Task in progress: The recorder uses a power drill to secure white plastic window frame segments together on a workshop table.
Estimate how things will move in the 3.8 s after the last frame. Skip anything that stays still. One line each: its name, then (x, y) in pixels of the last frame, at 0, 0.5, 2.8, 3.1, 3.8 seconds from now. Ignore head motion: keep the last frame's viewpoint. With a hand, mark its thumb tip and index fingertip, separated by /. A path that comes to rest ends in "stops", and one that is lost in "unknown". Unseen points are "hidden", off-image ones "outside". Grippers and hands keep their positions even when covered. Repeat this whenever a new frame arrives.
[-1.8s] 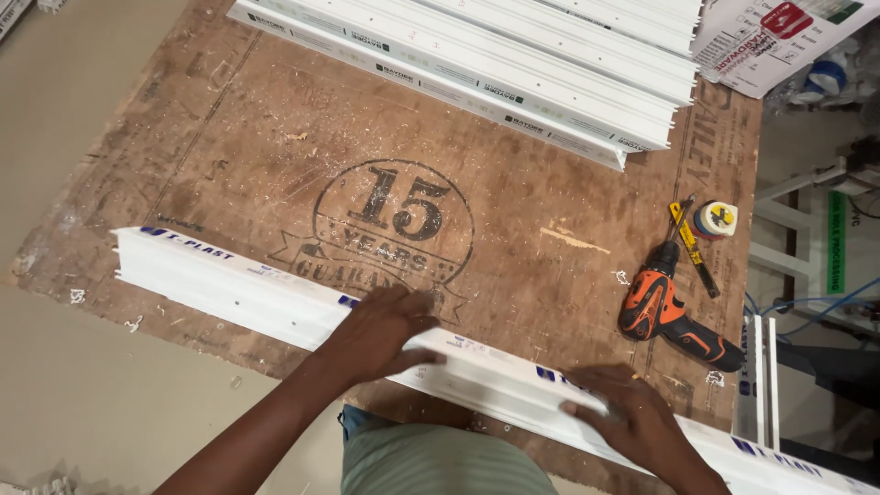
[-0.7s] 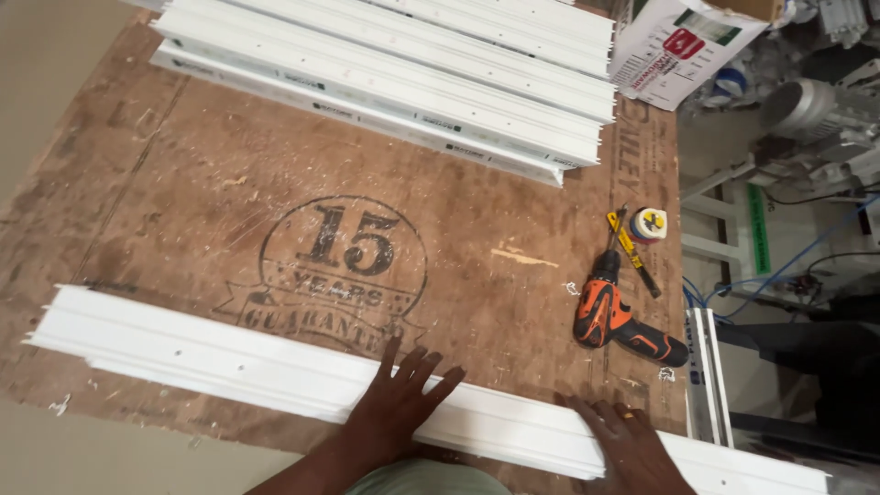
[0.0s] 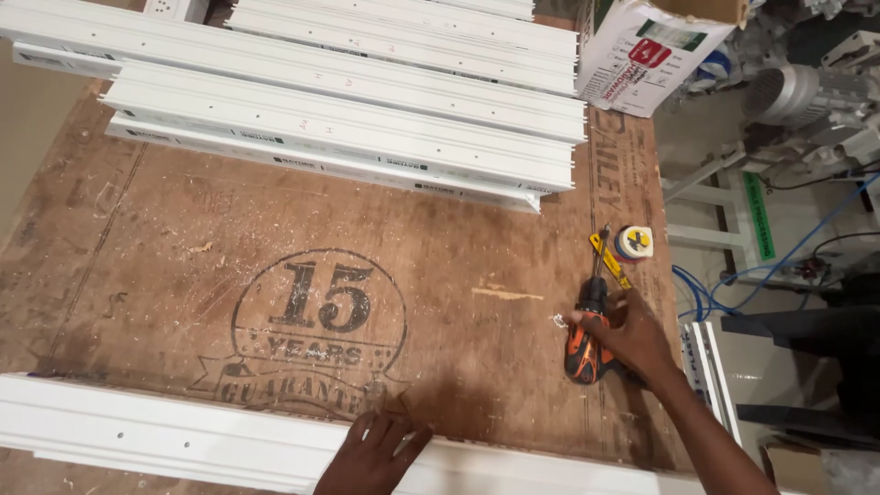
stacked pair of white I-PLAST frame profiles: (385, 465) (383, 462) (383, 446) (387, 372) (367, 196)
orange and black cordless drill: (591, 341) (595, 403) (593, 380) stops
left hand: (415, 469)/(420, 427) (414, 462)/(421, 424) (388, 449)/(401, 411) (368, 397)/(392, 333) (336, 224)/(351, 159)
right hand: (579, 318)/(618, 298) (577, 389)/(608, 358) unknown

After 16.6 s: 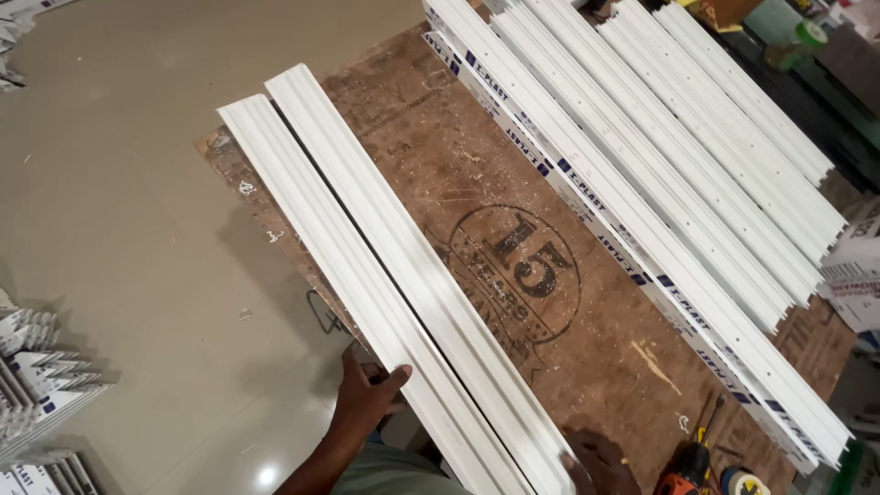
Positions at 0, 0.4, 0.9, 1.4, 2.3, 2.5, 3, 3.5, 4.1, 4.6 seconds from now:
orange and black cordless drill: (683, 474) (683, 474) (683, 474) (683, 474) (683, 474) (683, 474) (683, 474) (683, 474) (681, 480) (703, 477)
white plastic frame profile: (374, 313) (358, 316) (285, 304) (255, 278) outside (361, 404) (388, 378) (406, 383) (475, 463) (434, 378)
white plastic frame profile: hidden (432, 290) (426, 286) (437, 328) (432, 311) stops
left hand: (412, 364)/(352, 349) (398, 381)/(359, 356) (313, 339)/(287, 317) (197, 223)/(229, 216) outside/(462, 479) (431, 487)/(443, 457) (435, 418)/(450, 403) (400, 384)/(425, 378) (420, 387)/(437, 376) (418, 389)/(450, 369)

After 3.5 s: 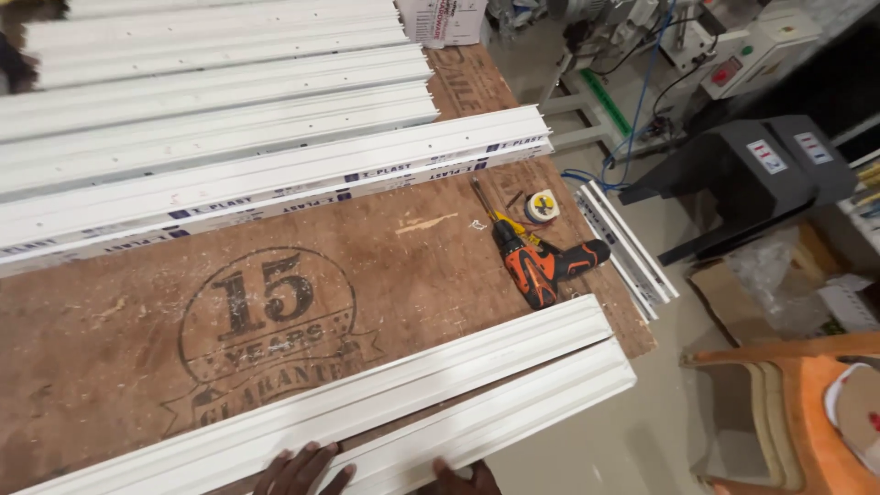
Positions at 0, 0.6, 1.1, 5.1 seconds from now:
orange and black cordless drill: (533, 267) (520, 274) (526, 269) (689, 463)
white plastic frame profile: (351, 476) (450, 428) (348, 452) (328, 470)
left hand: (344, 490)/(348, 459) (362, 457)/(352, 443) (351, 478)/(346, 431) (504, 404)/(509, 343)
right hand: (451, 453)/(463, 434) (548, 276)/(531, 244) (560, 291)/(540, 243) (664, 472)/(701, 428)

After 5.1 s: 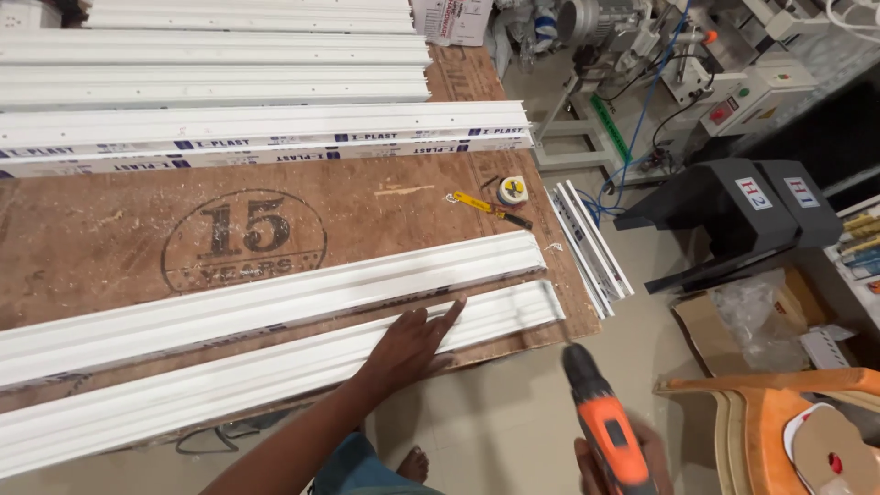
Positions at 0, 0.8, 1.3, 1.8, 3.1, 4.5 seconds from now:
orange and black cordless drill: (609, 433) (544, 344) (541, 341) (539, 338) (512, 278) (505, 281)
white plastic frame profile: (268, 377) (255, 370) (256, 369) (254, 369) (261, 349) (261, 349)
left hand: (448, 361)/(458, 300) (453, 357)/(447, 282) (452, 357)/(446, 280) (452, 356)/(445, 280) (517, 271)/(526, 264) (509, 269)/(520, 257)
right hand: (584, 439)/(623, 398) (529, 367)/(529, 317) (527, 366)/(523, 312) (525, 363)/(520, 310) (500, 314)/(514, 292) (499, 315)/(509, 293)

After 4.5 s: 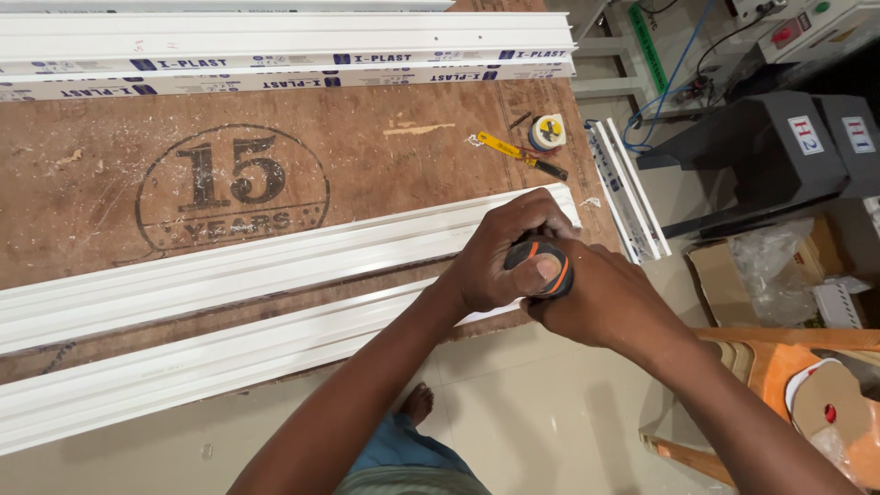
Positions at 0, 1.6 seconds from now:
white plastic frame profile: (241, 352) (215, 378)
left hand: (553, 265)/(561, 237) (16, 461)/outside

